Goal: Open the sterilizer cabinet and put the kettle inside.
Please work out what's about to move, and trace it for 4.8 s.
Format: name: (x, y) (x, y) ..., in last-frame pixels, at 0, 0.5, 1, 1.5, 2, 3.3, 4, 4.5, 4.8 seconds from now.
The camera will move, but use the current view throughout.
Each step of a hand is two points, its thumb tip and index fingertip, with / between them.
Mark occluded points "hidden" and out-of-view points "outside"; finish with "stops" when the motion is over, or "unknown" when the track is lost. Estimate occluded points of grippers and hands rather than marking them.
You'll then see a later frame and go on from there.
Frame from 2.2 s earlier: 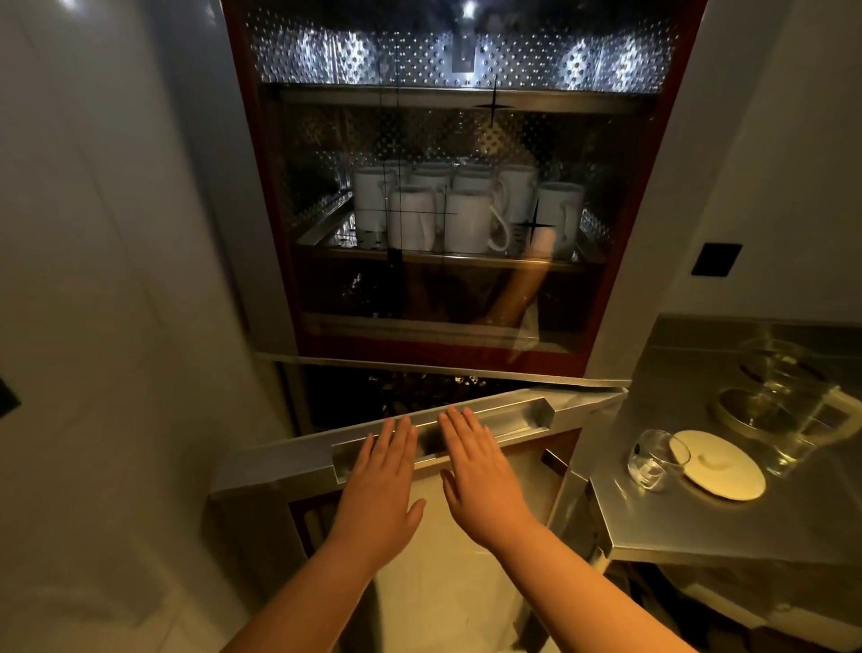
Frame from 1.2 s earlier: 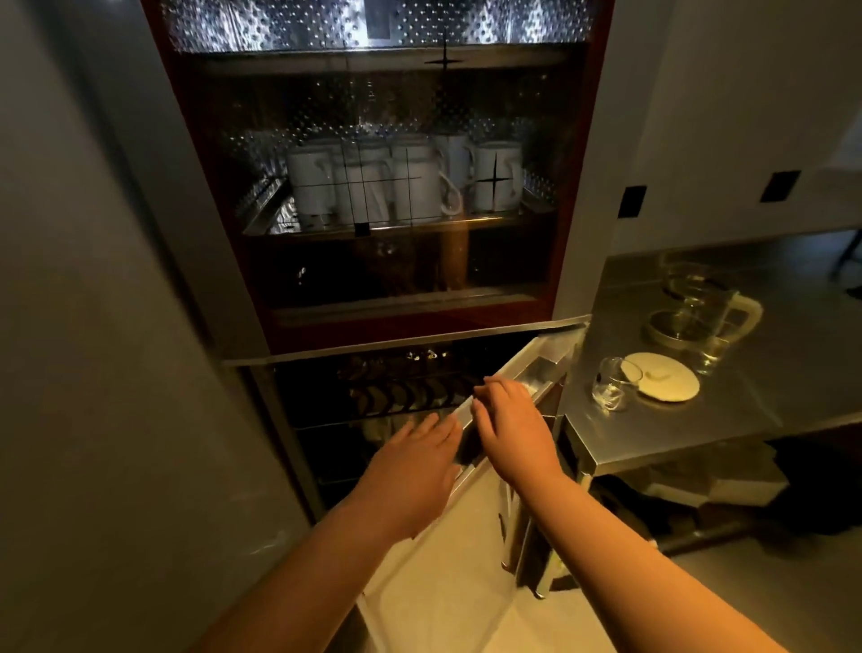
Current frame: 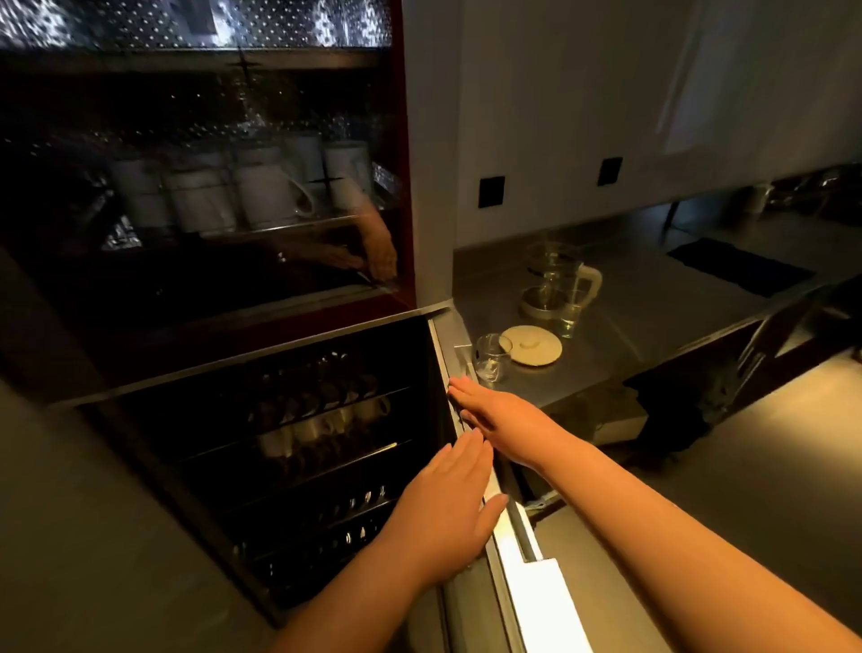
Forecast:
sterilizer cabinet lower glass door: (488, 539) (545, 515) (500, 472) (486, 424) (486, 424) hidden hidden hidden hidden
left hand: (506, 485)/(493, 423) (547, 447)/(544, 397) (465, 353)/(469, 322) (473, 337)/(485, 313) (498, 330)/(511, 312) (540, 340)/(549, 325) (532, 344)/(542, 335) (532, 341)/(536, 332) (532, 346)/(534, 332)
right hand: (462, 412)/(447, 388) (515, 404)/(494, 372) (472, 378)/(463, 350) (460, 357)/(469, 320) (478, 353)/(488, 316) (554, 364)/(563, 345) (575, 309)/(585, 294) (571, 303)/(575, 296) (583, 272)/(593, 257)

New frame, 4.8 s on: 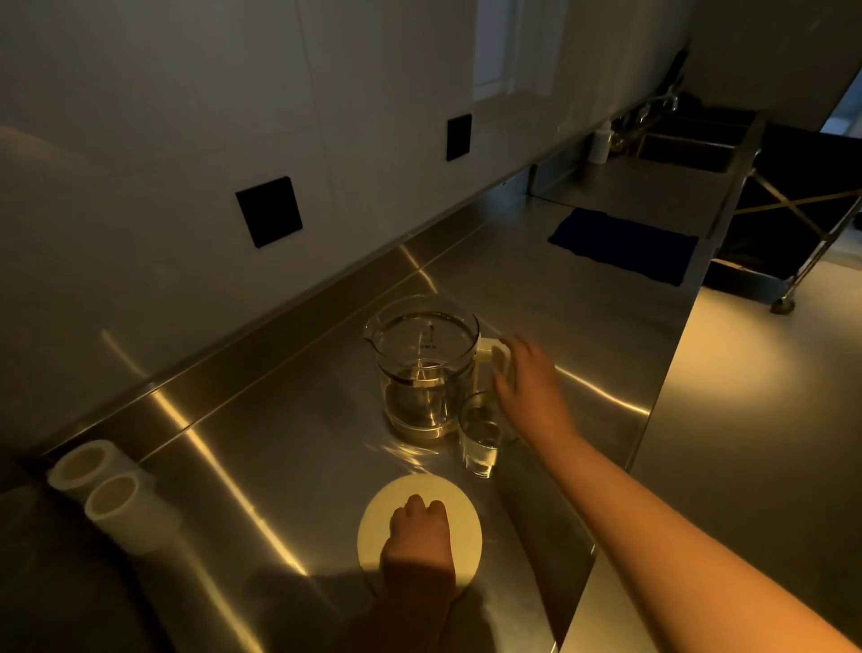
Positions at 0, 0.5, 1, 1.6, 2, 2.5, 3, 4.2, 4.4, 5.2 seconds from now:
glass kettle with cream handle: (426, 369) (426, 367) (434, 363) (511, 358) (550, 377) (570, 407) (567, 423) (572, 435) (579, 441) (656, 514)
round cream kettle lid: (419, 536) (419, 535) (415, 532) (439, 538) (460, 548) (465, 557) (470, 561) (473, 565) (469, 565) (506, 584)
left hand: (437, 545)/(431, 494) (435, 543)/(424, 494) (431, 538)/(429, 486) (454, 549)/(457, 501) (465, 561)/(479, 509) (459, 581)/(486, 519) (465, 578)/(495, 520) (471, 587)/(496, 529) (464, 588)/(494, 527) (504, 611)/(540, 545)
right hand: (492, 369)/(500, 331) (495, 363)/(480, 329) (503, 364)/(488, 331) (557, 410)/(563, 358) (573, 454)/(591, 370) (592, 486)/(614, 408) (572, 529)/(587, 439) (586, 522)/(594, 435) (594, 519)/(603, 436) (691, 596)/(715, 506)

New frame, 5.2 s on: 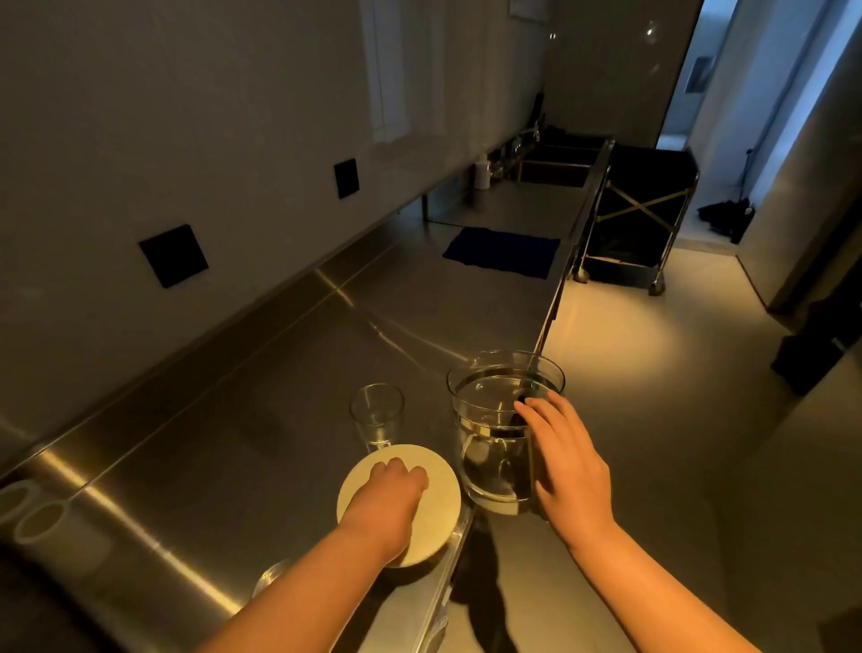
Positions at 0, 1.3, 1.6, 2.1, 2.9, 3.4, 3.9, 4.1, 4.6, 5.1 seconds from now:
glass kettle with cream handle: (502, 431) hidden hidden hidden hidden hidden hidden hidden hidden outside
round cream kettle lid: (399, 505) outside hidden hidden hidden hidden hidden hidden hidden hidden
left hand: (397, 522)/(424, 472) outside unknown

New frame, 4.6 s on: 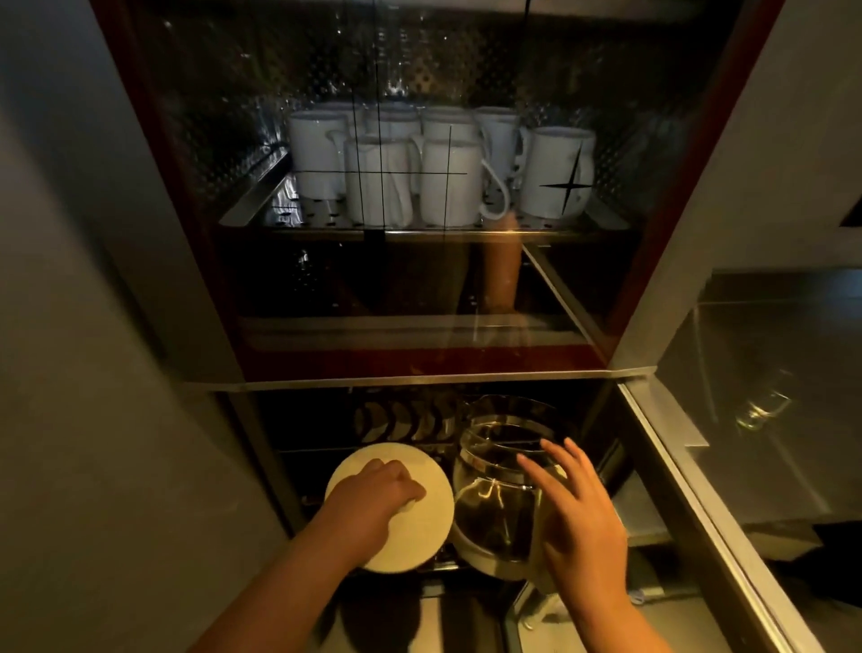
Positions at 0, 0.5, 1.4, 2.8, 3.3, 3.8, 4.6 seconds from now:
glass kettle with cream handle: (505, 490) (492, 486) (485, 488) (483, 485) (477, 479) (472, 485) (462, 486)
round cream kettle lid: (389, 506) (386, 488) (389, 466) (388, 446) (386, 447) (386, 446) (379, 434)
left hand: (382, 508)/(428, 476) (383, 484)/(423, 462) (384, 470)/(420, 443) (421, 483)/(416, 437) (397, 488)/(414, 443) (391, 490)/(413, 445) (394, 479)/(410, 448)
right hand: (540, 534)/(516, 457) (517, 536)/(493, 453) (504, 523)/(485, 460) (496, 525)/(487, 471) (492, 504)/(483, 463) (492, 499)/(479, 464) (480, 507)/(470, 468)

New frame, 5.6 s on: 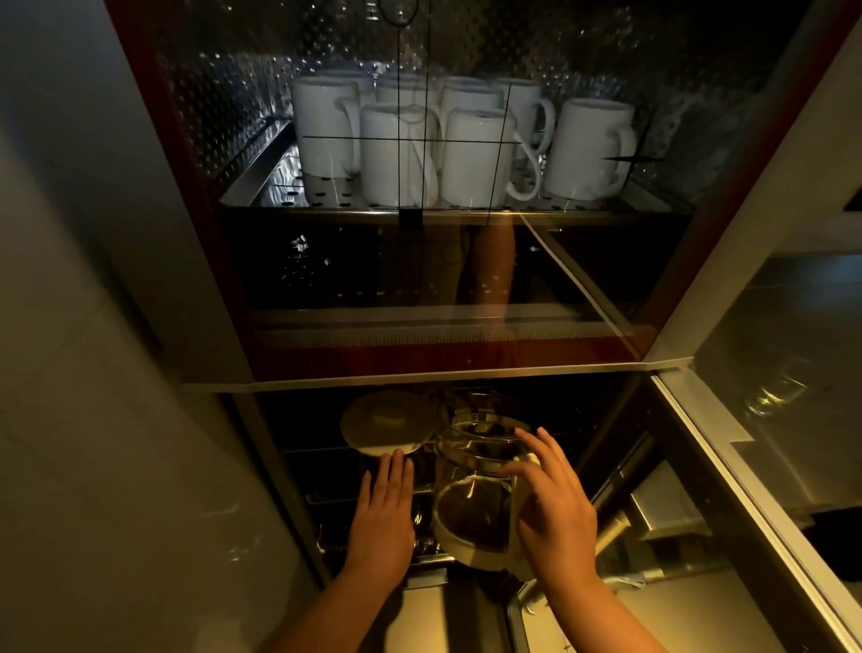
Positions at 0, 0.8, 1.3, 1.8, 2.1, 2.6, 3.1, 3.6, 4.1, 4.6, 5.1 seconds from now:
glass kettle with cream handle: (482, 490) (486, 487) (490, 486) (488, 487) (489, 489) (500, 503) (507, 508) (500, 505) (501, 500) (492, 501) (486, 501)
left hand: (405, 505)/(402, 453) (404, 501)/(399, 446) (402, 501)/(397, 443) (398, 497)/(397, 441) (416, 488)/(409, 434) (489, 478)/(499, 424) (509, 492)/(533, 446) (507, 481)/(537, 465) (511, 476)/(540, 462) (512, 469)/(536, 454) (514, 467)/(539, 456)
right hand: (505, 513)/(492, 472) (513, 511)/(497, 469) (510, 509)/(502, 471) (506, 501)/(501, 469) (507, 502)/(504, 469) (524, 516)/(515, 482) (530, 513)/(521, 488) (539, 511)/(529, 490) (538, 547)/(536, 507) (544, 588)/(527, 536) (600, 592)/(547, 565)

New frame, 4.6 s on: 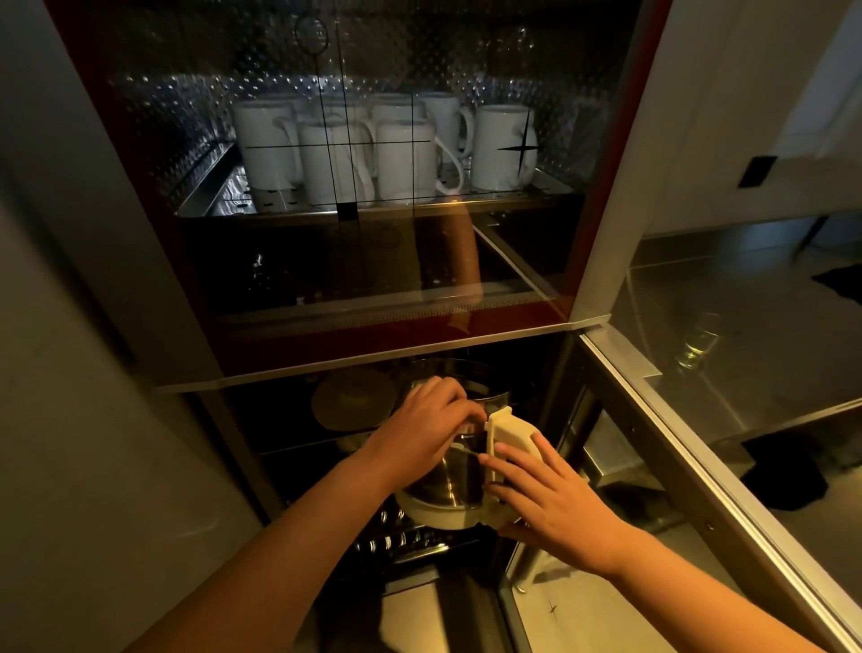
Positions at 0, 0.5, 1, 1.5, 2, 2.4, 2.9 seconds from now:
glass kettle with cream handle: (453, 458) (449, 460) (447, 468) (452, 461) (471, 437) (479, 426) (474, 428)
left hand: (466, 425)/(484, 409) (466, 423)/(487, 410) (471, 418)/(490, 411) (478, 398)/(494, 376) (461, 428)/(473, 413) (474, 465)/(476, 421) (468, 450)/(473, 414)
right hand: (506, 526)/(487, 485) (555, 524)/(508, 509) (519, 527)/(486, 520) (484, 518)/(461, 502) (470, 484)/(471, 448) (474, 449)/(479, 421) (475, 436)/(485, 410)

